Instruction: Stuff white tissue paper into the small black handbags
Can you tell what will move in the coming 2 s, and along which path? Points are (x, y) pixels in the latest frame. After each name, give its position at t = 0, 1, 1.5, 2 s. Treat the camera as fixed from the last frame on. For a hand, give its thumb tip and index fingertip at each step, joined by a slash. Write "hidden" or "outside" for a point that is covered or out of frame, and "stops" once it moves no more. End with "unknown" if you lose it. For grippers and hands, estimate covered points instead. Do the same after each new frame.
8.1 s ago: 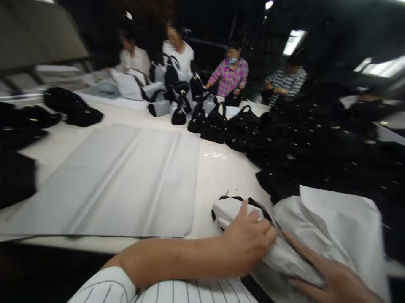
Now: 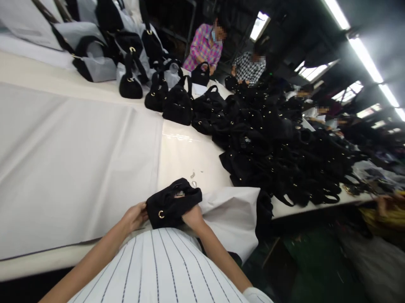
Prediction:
small black handbag: (172, 205) hidden hidden (190, 213)
white tissue paper sheet: (228, 217) (191, 178) (172, 158) (163, 159)

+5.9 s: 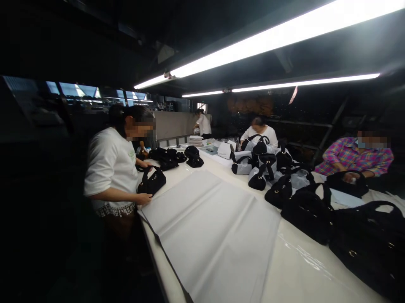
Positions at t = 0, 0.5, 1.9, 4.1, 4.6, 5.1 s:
left hand: (274, 302)/(271, 287) outside outside outside outside outside

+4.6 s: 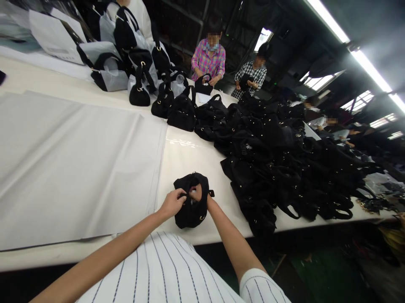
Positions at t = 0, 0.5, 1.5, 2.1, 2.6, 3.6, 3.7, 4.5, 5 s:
small black handbag: (191, 202) (186, 207) (187, 210) (192, 208) (182, 205) (186, 208) (185, 209) (175, 205) (178, 205)
white tissue paper sheet: hidden hidden (192, 203) (198, 203) (190, 205) (181, 201) (181, 202) (181, 206) (181, 209)
left hand: (185, 199)/(187, 198) (175, 206)/(176, 206) (180, 202)/(175, 203) (182, 206)/(183, 200) (168, 195)/(162, 193) (178, 200)/(177, 200) (179, 201)/(178, 201) (174, 209)/(174, 209) (178, 206)/(175, 206)

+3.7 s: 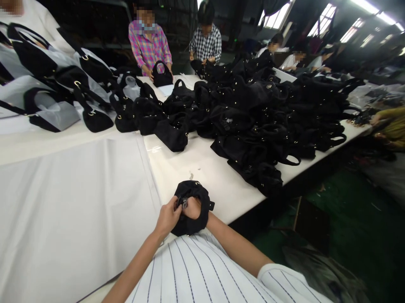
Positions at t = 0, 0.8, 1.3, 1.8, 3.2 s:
small black handbag: (191, 208) (180, 209) (182, 209) (183, 205) (194, 192)
white tissue paper sheet: (185, 204) (186, 208) (187, 211) hidden (195, 191)
left hand: (181, 205)/(181, 205) (179, 215)/(180, 214) (181, 210)/(179, 212) (186, 207)/(184, 206) (180, 211)/(175, 215)
right hand: (183, 209)/(184, 211) (185, 218)/(182, 221) (190, 209)/(193, 203) (186, 200)/(183, 197) (214, 186)/(211, 184)

